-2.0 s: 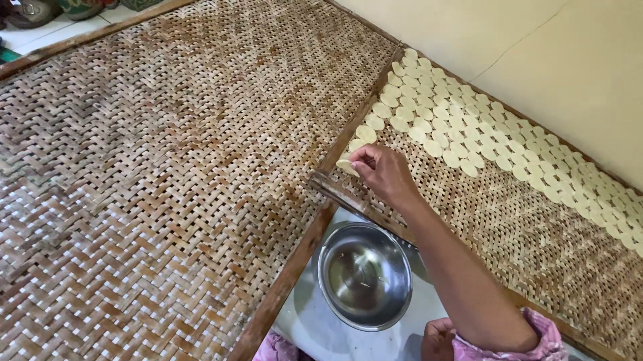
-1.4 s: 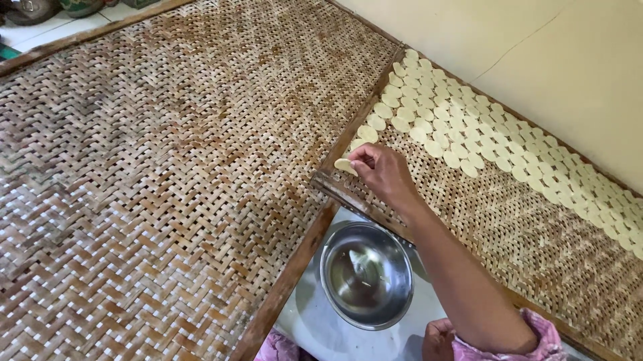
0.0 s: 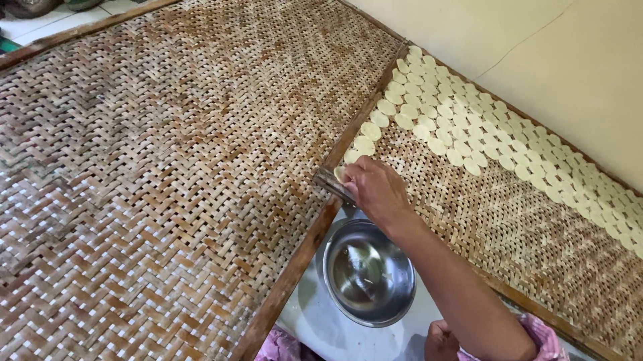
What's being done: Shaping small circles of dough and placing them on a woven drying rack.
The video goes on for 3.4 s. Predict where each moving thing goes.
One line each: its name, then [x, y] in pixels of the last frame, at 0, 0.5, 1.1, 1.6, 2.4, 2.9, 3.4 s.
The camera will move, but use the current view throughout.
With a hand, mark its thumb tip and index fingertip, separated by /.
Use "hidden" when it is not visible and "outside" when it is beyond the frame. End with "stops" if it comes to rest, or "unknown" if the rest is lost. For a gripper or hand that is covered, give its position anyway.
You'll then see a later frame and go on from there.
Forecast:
thin round dough disc: hidden hidden outside outside outside [497, 318] [491, 306]
left hand: [441, 329]/[455, 324] [456, 326]/[452, 323] [457, 299]/[452, 294] [458, 303]/[453, 296] [468, 322]/[467, 313] [454, 295]/[461, 290] [469, 303]/[458, 278]
right hand: [347, 183]/[345, 179] [436, 232]/[445, 225] outside outside outside/[528, 358] [515, 358]/[514, 340] [512, 356]/[513, 331]

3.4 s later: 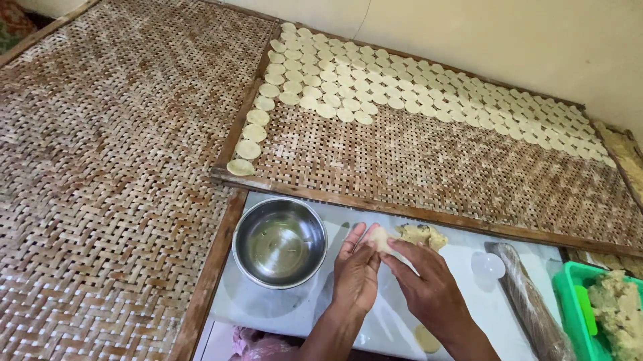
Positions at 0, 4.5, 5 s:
thin round dough disc: [380, 240] [275, 107] [275, 110]
right hand: [397, 274]/[387, 255] [283, 103]/[281, 97] [284, 109]/[280, 98]

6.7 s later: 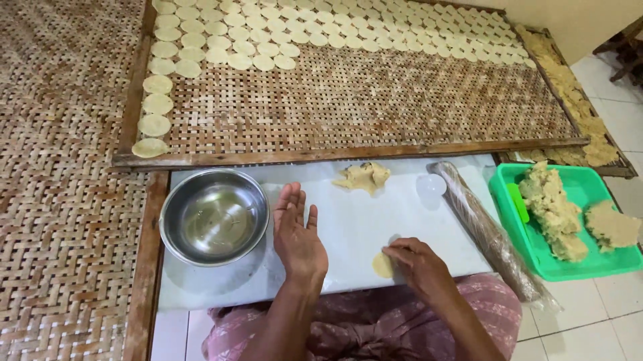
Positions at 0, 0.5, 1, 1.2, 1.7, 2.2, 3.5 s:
thin round dough disc: [384, 265] [382, 267] [365, 237] [358, 223] [343, 203] [347, 214] [250, 135]
left hand: [289, 205]/[286, 189] [301, 202]/[301, 188] [350, 214]/[358, 212] [343, 210]/[348, 203] [328, 204]/[323, 183] [337, 210]/[333, 190] [316, 216]/[317, 205]
right hand: [400, 261]/[387, 247] [387, 266]/[391, 257] [382, 235]/[380, 208] [372, 242]/[362, 221] [375, 231]/[374, 213] [366, 203]/[357, 182] [253, 122]/[249, 117]

